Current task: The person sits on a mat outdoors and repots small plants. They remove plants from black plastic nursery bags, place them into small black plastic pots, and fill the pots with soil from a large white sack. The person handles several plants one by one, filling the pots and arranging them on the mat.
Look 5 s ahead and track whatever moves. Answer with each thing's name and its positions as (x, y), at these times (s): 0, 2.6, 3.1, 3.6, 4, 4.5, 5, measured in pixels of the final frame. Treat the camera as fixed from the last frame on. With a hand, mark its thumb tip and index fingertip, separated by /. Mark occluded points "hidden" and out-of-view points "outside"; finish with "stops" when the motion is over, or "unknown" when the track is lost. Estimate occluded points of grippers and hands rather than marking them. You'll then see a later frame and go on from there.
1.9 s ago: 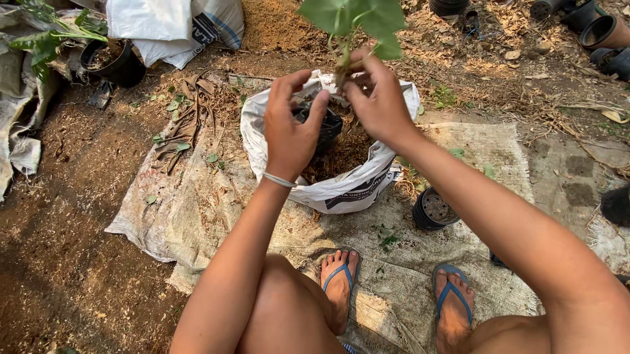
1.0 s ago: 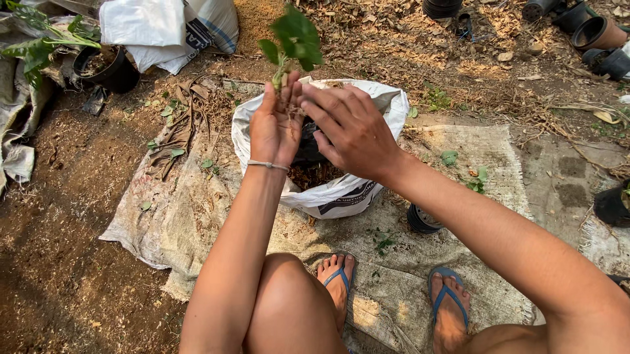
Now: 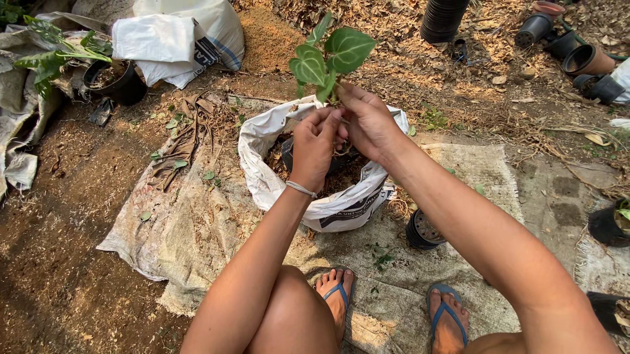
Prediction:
empty black plastic nursery bag: (293, 154) (314, 118) (306, 118) (322, 122) (323, 115) (333, 107) (328, 132)
left hand: (339, 113)/(344, 116) (315, 91)/(291, 108) (277, 97)/(291, 110) (306, 109)/(292, 86) (298, 103)/(293, 103) (285, 95)/(283, 90) (300, 103)/(300, 103)
right hand: (343, 91)/(331, 87) (499, 149)/(501, 141) (329, 108)/(332, 108) (329, 98)/(332, 94) (334, 81)/(333, 77) (355, 76)/(353, 75) (333, 100)/(332, 100)

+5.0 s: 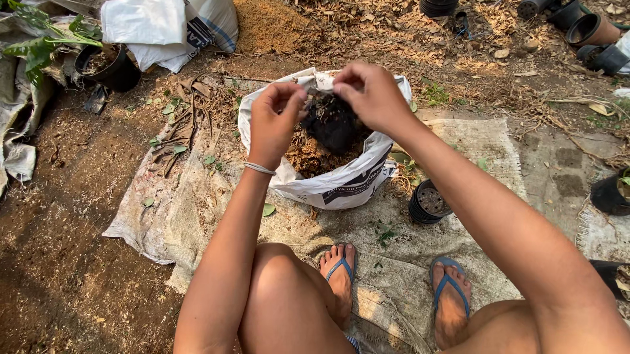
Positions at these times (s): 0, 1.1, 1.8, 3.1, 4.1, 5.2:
empty black plastic nursery bag: (332, 122) (325, 106) (277, 87) (315, 74) (330, 89) (280, 103)
left hand: (302, 92)/(302, 93) (290, 87)/(289, 89) (238, 83)/(239, 87) (299, 98)/(282, 76) (291, 91)/(286, 94) (223, 79)/(230, 83)
right hand: (336, 88)/(335, 88) (317, 112)/(311, 106) (328, 109)/(329, 115) (326, 78)/(318, 72) (349, 65)/(348, 68) (335, 79)/(335, 75)

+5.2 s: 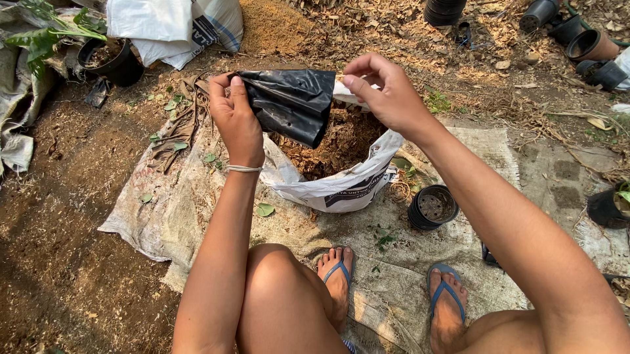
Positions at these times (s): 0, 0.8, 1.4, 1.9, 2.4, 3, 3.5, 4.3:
empty black plastic nursery bag: (288, 102) (298, 109) (303, 87) (302, 79) (308, 72) (327, 60) (332, 78) (353, 107)
left hand: (234, 77)/(241, 80) (253, 88)/(262, 96) (257, 88)/(268, 97) (247, 76)/(257, 94) (278, 84)/(278, 74) (318, 98)/(320, 83) (326, 106)/(328, 88) (341, 118)/(346, 116)
right hand: (345, 80)/(345, 76) (337, 113)/(329, 93) (345, 91)/(347, 83) (347, 88)/(350, 93) (373, 73)/(372, 72) (341, 87)/(346, 81) (361, 63)/(353, 66) (352, 90)/(354, 63)

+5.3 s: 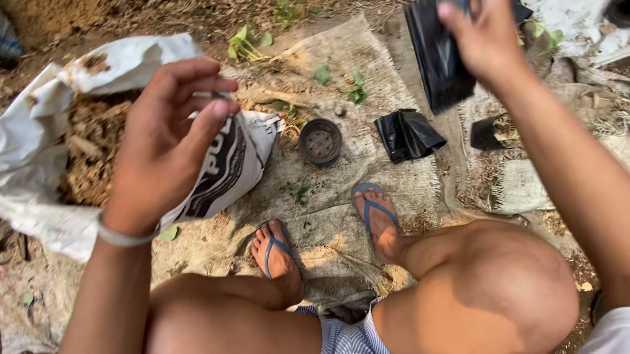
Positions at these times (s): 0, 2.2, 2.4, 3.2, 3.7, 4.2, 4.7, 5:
leafy variegated plant in black nursery bag: (482, 58) (482, 58) (463, 51) outside (115, 42) (105, 124) (100, 154) (141, 158)

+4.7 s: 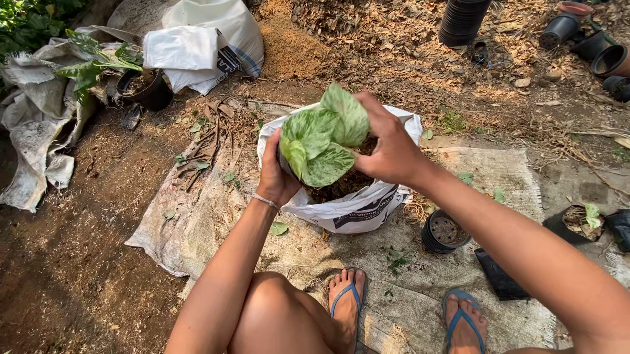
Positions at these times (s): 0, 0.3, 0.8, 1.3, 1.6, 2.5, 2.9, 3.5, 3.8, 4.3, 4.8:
leafy variegated plant in black nursery bag: (317, 143) (322, 157) (321, 151) (339, 95) (332, 96) (337, 96) (315, 102) (323, 114) (323, 112) (397, 87) (598, 237)
left hand: (276, 129)/(308, 126) (279, 129)/(307, 132) (276, 133)/(310, 127) (299, 121)/(338, 115) (303, 120)/(336, 112) (342, 127)/(328, 105) (340, 138)/(312, 107) (343, 155)/(315, 117) (344, 148)/(319, 113) (423, 134)/(395, 86) (545, 215)/(520, 131)
right hand: (347, 147)/(337, 114) (358, 116)/(353, 91) (370, 141)/(356, 129) (336, 148)/(364, 94) (362, 105)/(358, 99) (342, 124)/(374, 95) (405, 73)/(408, 72) (320, 175)/(323, 136) (358, 107)/(370, 104) (453, 84)/(431, 81) (626, 256)/(606, 247)

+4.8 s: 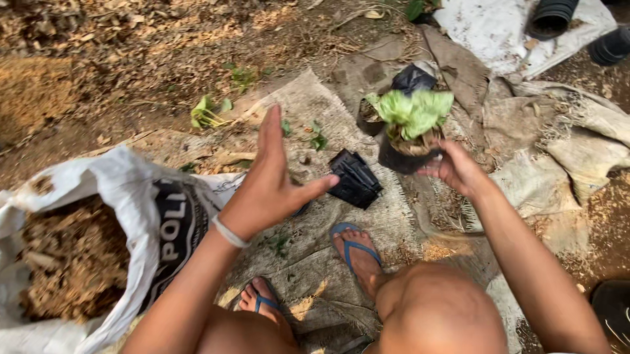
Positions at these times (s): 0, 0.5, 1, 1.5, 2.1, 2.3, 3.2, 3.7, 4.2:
leafy variegated plant in black nursery bag: (411, 133) (439, 179) (441, 188) stops
dusty black nursery bag with soil: (413, 80) (413, 80) (417, 77) (367, 52) (176, 166) (37, 226) outside (1, 353) (1, 353)
small pale-leaved plant cutting: (450, 126) (450, 126) (450, 126) (418, 71) (193, 271) outside outside (15, 317) outside
left hand: (337, 184)/(274, 106) (277, 200)/(227, 132) (253, 229)/(205, 161) (286, 192)/(241, 132) (126, 182)/(189, 156) outside/(62, 202) outside (102, 247)/(69, 234) (80, 229)/(83, 214)
right hand: (431, 141)/(420, 136) (473, 158)/(463, 154) (422, 88)/(426, 91) (387, 39)/(393, 49) (225, 165)/(213, 151) (119, 206)/(100, 194) (76, 219)/(65, 219) (53, 219)/(63, 222) (40, 227)/(24, 233)

